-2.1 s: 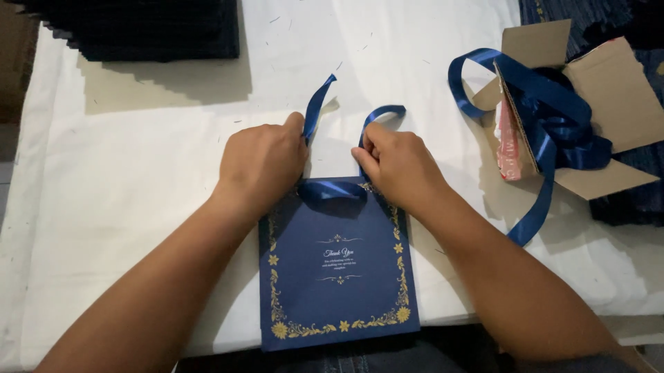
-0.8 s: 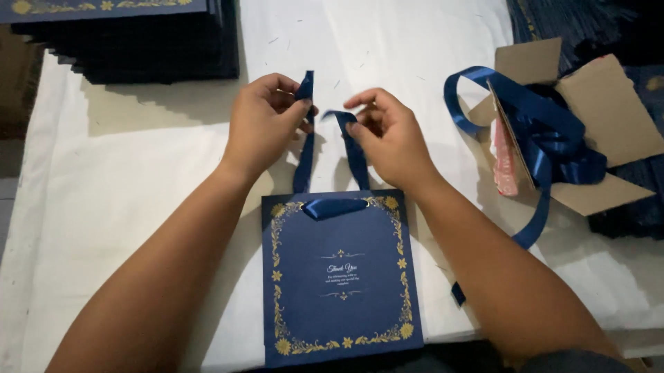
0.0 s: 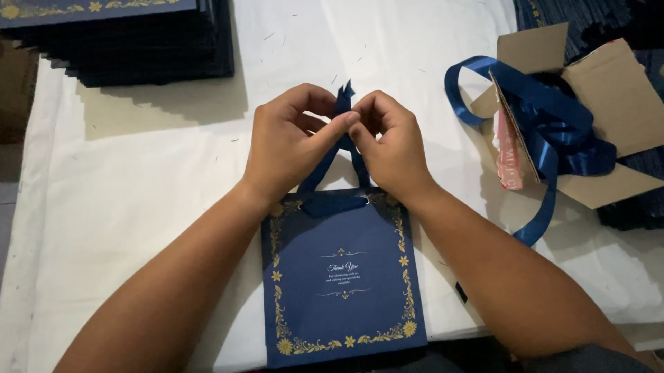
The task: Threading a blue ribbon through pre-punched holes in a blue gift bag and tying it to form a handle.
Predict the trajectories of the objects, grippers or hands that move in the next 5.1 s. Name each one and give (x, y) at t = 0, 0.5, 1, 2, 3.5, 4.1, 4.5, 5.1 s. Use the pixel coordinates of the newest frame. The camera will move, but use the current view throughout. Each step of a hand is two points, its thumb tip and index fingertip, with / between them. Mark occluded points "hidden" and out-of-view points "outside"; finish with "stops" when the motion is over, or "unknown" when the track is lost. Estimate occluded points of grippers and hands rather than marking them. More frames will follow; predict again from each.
navy gift bag with gold floral border: (342, 276) (342, 276) (342, 276) (350, 276) (350, 280) (350, 280) (350, 280) (324, 251)
blue satin ribbon: (336, 161) (338, 161) (338, 160) (353, 145) (338, 164) (335, 174) (334, 168) (329, 136)
left hand: (349, 112)/(343, 106) (338, 104)/(338, 98) (335, 104)/(339, 96) (301, 205)/(303, 200) (324, 108)/(329, 98) (333, 153)/(336, 134) (334, 122)/(337, 117) (297, 81)/(305, 81)
right hand: (344, 112)/(348, 124) (343, 113)/(337, 115) (337, 113)/(334, 118) (367, 93)/(366, 105) (335, 122)/(328, 125) (331, 144)/(332, 149) (327, 137)/(326, 140) (317, 150)/(332, 120)

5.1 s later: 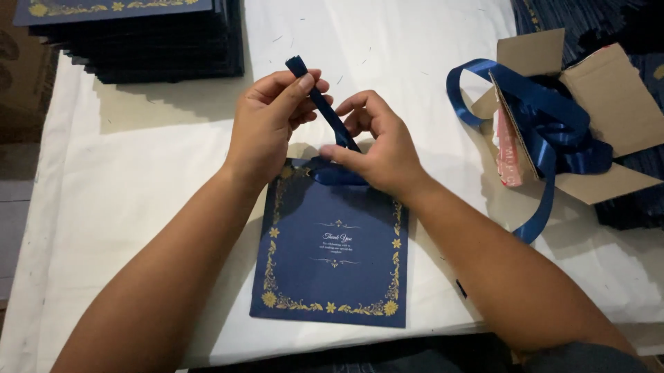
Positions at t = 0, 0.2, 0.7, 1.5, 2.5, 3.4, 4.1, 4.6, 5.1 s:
navy gift bag with gold floral border: (332, 242) (331, 240) (337, 231) (339, 216) (324, 221) (323, 215) (324, 215) stops
blue satin ribbon: (338, 133) (335, 127) (341, 110) (337, 142) (337, 131) (347, 125) (340, 129) (358, 121) (352, 127)
left hand: (309, 79)/(316, 80) (303, 75)/(307, 80) (321, 87)/(319, 105) (323, 143)/(329, 78) (328, 134)/(351, 68) (337, 114)/(314, 38) (336, 113)/(302, 41) (344, 112)/(316, 47) (346, 120)/(351, 108)
right hand: (326, 145)/(341, 117) (340, 132)/(346, 112) (327, 135)/(333, 139) (324, 128)/(347, 149) (343, 131)/(342, 139) (349, 121)/(363, 116) (345, 119)/(346, 120) (364, 117)/(360, 110) (360, 118)/(356, 119)

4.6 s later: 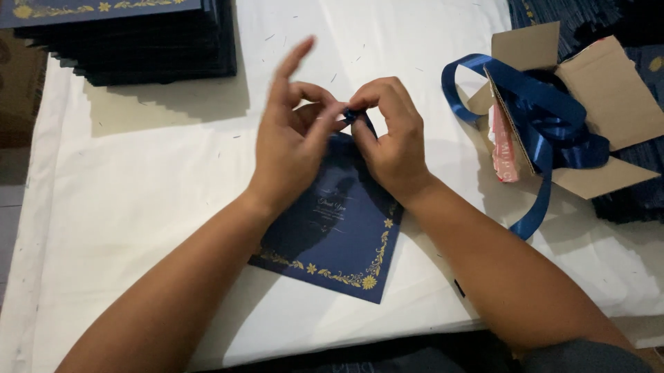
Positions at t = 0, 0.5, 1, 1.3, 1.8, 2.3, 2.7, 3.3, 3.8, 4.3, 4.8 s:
blue satin ribbon: (351, 118) (346, 124) (336, 114) (337, 113) (332, 130) (335, 124) (347, 111) (353, 118) (345, 122) stops
left hand: (337, 109)/(306, 43) (340, 117)/(344, 105) (329, 103)/(333, 106) (328, 100)/(332, 105) (326, 99)/(329, 104) (334, 108)/(340, 72) (341, 116)/(351, 114) (337, 122)/(342, 132) (336, 121)/(341, 134) (342, 122)/(347, 123) (341, 120)/(342, 134)
right hand: (357, 114)/(353, 107) (353, 115)/(349, 115) (338, 120)/(343, 115) (338, 117)/(341, 117) (334, 123)/(335, 110) (343, 106)/(339, 104) (356, 98)/(347, 102) (340, 123)/(345, 111) (353, 114)/(358, 109) (349, 111)/(350, 106) (354, 110)/(356, 98)

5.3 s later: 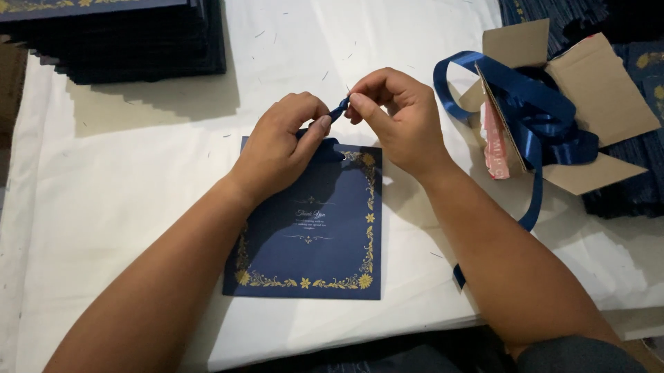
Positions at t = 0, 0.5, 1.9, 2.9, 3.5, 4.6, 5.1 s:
navy gift bag with gold floral border: (305, 217) (305, 217) (314, 219) (386, 260) (378, 193) (344, 200) (333, 202)
blue satin ribbon: (334, 116) (337, 118) (335, 123) (390, 278) hidden hidden hidden
blue satin ribbon: (492, 69) (492, 69) (492, 69) (492, 69) (492, 69) (492, 69) (587, 40)
left hand: (325, 115)/(327, 131) (328, 124)/(325, 134) (288, 144)/(278, 146) (327, 336)/(336, 331) (301, 180)/(298, 165) (359, 195)/(363, 136) (347, 198)/(349, 139)
right hand: (351, 95)/(346, 98) (356, 94)/(356, 95) (392, 70)/(389, 67) (472, 321)/(426, 245) (551, 259)/(631, 205) (521, 117)/(527, 98) (624, 55)/(612, 52)

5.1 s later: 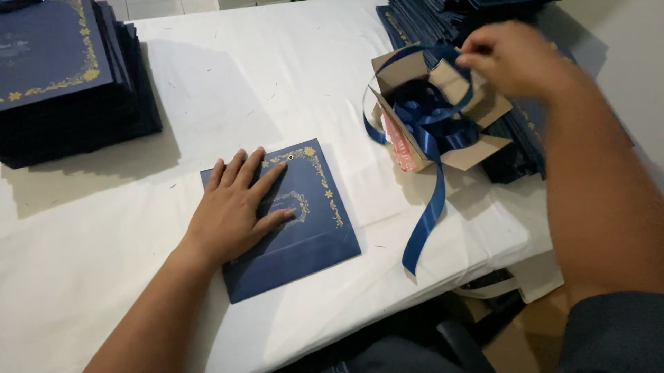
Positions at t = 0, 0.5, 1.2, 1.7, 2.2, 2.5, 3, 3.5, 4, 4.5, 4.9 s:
blue satin ribbon: (441, 54) (402, 108) (340, 193) (314, 206) (379, 190) (284, 188) (285, 180) (284, 179) (283, 178) (376, 181) (363, 170)
left hand: (292, 212)/(284, 162) (290, 209)/(261, 147) (255, 198)/(237, 219) (291, 211)/(292, 211) (278, 183)/(274, 190) (270, 179)/(270, 186) (272, 181)/(271, 171) (275, 183)/(273, 178) (271, 183)/(273, 164) (276, 187)/(277, 176) (249, 169)/(263, 155)

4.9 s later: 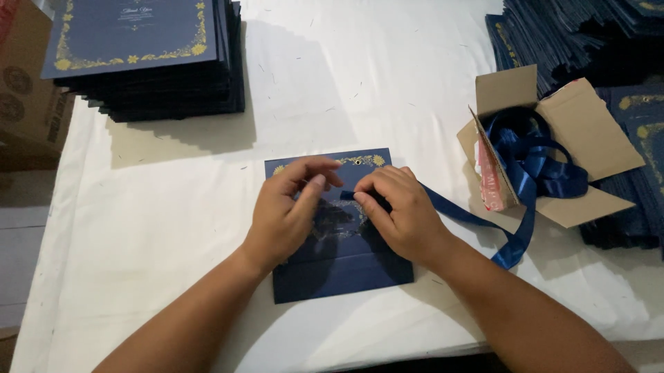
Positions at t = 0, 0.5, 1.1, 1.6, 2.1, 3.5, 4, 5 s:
navy gift bag with gold floral border: (336, 225) (336, 225) (336, 225) (336, 225) (336, 225) (336, 225) (338, 222) (337, 279)
blue satin ribbon: (441, 204) (441, 204) (443, 203) (444, 205) (439, 198) (443, 199) (472, 212) (442, 196)
left hand: (323, 178)/(340, 166) (344, 196)/(349, 181) (345, 201)/(350, 194) (338, 199)/(348, 194) (340, 205)/(352, 200) (342, 207)/(348, 206) (347, 159)/(343, 145) (340, 193)/(358, 210)
right hand: (356, 190)/(354, 198) (357, 191)/(354, 197) (355, 197)/(353, 198) (355, 194)/(350, 196) (356, 197)/(346, 198) (353, 204)/(351, 204) (380, 168)/(383, 171) (359, 206)/(367, 210)

